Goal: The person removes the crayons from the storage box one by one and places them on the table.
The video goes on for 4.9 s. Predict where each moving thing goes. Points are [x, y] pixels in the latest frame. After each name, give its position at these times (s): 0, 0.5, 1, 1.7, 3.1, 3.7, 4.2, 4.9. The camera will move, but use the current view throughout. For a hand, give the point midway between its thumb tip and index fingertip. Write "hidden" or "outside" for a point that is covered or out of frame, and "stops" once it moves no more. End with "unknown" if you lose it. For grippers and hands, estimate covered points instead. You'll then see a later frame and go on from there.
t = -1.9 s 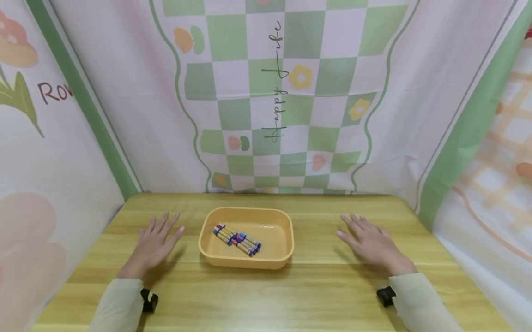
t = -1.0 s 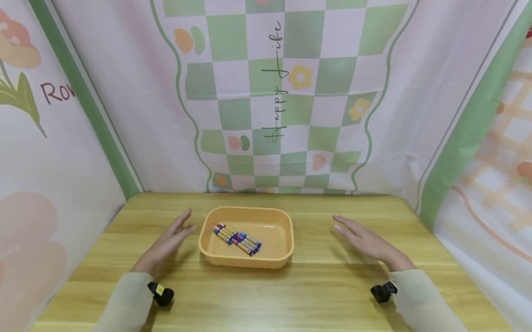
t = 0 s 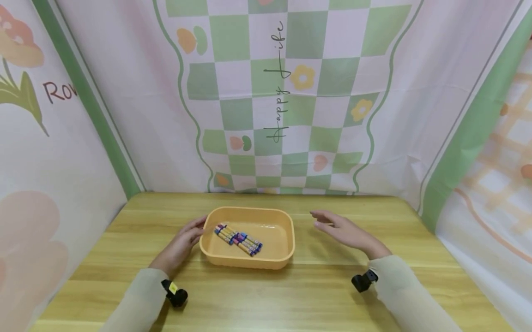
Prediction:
light blue crayon: [252, 240] [252, 240] [252, 240] [252, 240] [252, 239] [267, 216] [298, 213] [313, 235]
right hand: [324, 217] [298, 212] [271, 215] [258, 230] [262, 238] [277, 215] [308, 211] [323, 233]

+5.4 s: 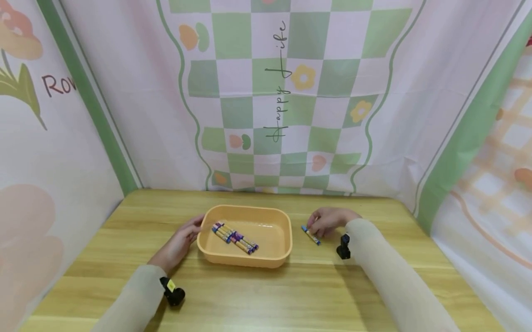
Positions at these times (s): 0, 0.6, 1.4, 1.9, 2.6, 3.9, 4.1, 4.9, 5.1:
purple crayon: [247, 241] [247, 241] [247, 241] [248, 241] [261, 224] [316, 236] stops
right hand: [321, 230] [297, 204] [259, 228] [256, 238] [269, 224] [325, 234] [325, 233] [283, 210] [269, 217]

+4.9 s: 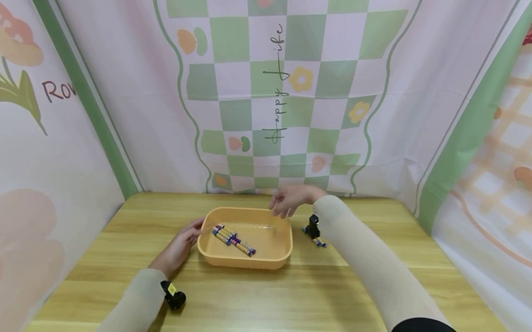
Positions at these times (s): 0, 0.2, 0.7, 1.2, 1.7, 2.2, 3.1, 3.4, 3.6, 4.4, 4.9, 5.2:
dark violet crayon: [245, 245] [245, 245] [245, 245] [246, 246] [249, 239] [273, 217] [322, 233] [321, 236] stops
right hand: [283, 212] [269, 219] [255, 236] [254, 243] [259, 237] [283, 216] [332, 233] [331, 235] [331, 234] [293, 209] [262, 224] [253, 236]

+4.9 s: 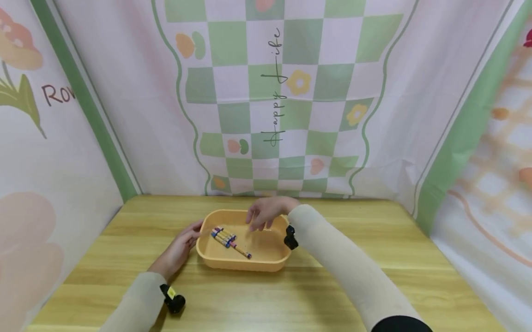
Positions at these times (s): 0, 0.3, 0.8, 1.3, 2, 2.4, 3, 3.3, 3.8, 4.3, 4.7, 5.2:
pink crayon: [241, 251] [241, 251] [241, 251] [243, 249] [275, 219] [309, 223] [325, 238] stops
right hand: [260, 226] [252, 238] [250, 247] [252, 247] [283, 219] [317, 222] [336, 238] [336, 238] [315, 214] [269, 214] [246, 225] [238, 228]

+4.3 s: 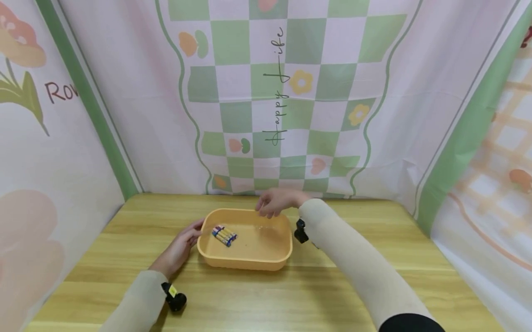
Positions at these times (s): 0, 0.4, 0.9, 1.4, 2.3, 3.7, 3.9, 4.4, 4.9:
pale peach crayon: [228, 231] [228, 231] [228, 231] [227, 234] [272, 213] [330, 238] stops
right hand: [270, 213] [247, 224] [239, 227] [243, 234] [284, 214] [343, 235] [334, 224] [280, 212] [245, 226]

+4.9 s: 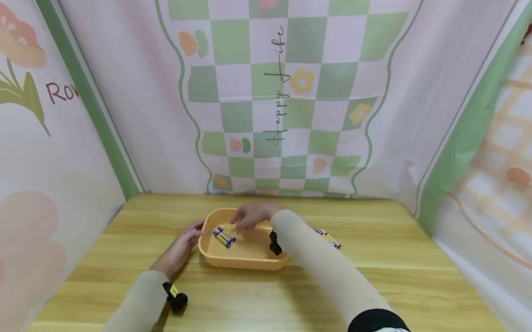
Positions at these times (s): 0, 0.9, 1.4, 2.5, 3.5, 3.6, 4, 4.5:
dark red crayon: [227, 234] [227, 235] [245, 225] [332, 235] [336, 240] stops
right hand: [246, 226] [241, 235] [258, 224] [345, 235] [330, 217] [318, 213] [274, 214] [244, 229]

